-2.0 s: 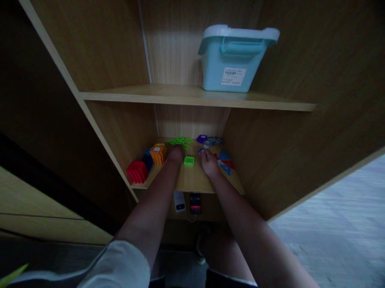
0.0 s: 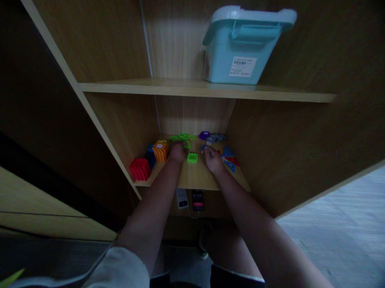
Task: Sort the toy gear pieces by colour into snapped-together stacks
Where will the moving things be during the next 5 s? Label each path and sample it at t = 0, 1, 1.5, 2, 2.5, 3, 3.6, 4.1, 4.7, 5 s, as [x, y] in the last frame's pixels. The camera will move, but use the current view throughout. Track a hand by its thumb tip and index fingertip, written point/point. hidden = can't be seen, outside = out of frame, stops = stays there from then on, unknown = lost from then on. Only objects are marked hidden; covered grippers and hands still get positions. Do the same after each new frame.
green square gear piece: [187, 145] [193, 144] [190, 156] [190, 159] [193, 154] [193, 155] [193, 155] [193, 155] hidden hidden
green square gear piece: hidden hidden [183, 164] [182, 164] [185, 165] [187, 166] [187, 166] [187, 164] [193, 153] [195, 152]
left hand: [186, 149]/[188, 146] [187, 143]/[188, 139] [189, 151]/[188, 151] [190, 152]/[186, 155] [187, 152]/[187, 156] [186, 154]/[187, 159] [186, 154]/[187, 159] [182, 151]/[186, 150] [185, 147]/[189, 150] [193, 151]/[192, 153]
right hand: [206, 147]/[202, 153] [202, 151]/[201, 145] [196, 160]/[193, 158] [193, 164]/[194, 163] [196, 158]/[199, 155] [196, 159]/[198, 155] [195, 160]/[197, 155] [196, 158]/[197, 155] [197, 155]/[195, 153] [198, 153]/[199, 149]

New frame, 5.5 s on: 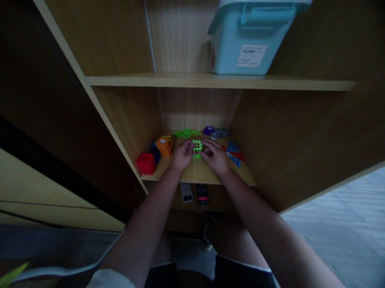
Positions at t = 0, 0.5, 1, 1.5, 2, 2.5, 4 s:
left hand: [194, 144]/[196, 146] [185, 142]/[189, 145] [187, 143]/[191, 147] stops
right hand: [200, 152]/[199, 142] [200, 153]/[200, 148] [200, 154]/[200, 149] [200, 154]/[199, 150] [207, 148]/[204, 149] stops

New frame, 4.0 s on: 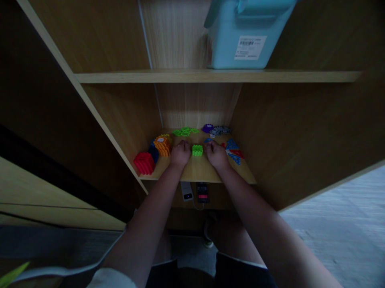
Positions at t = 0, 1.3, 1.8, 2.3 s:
left hand: [186, 143]/[189, 146] [189, 146]/[187, 136] [189, 142]/[186, 136] unknown

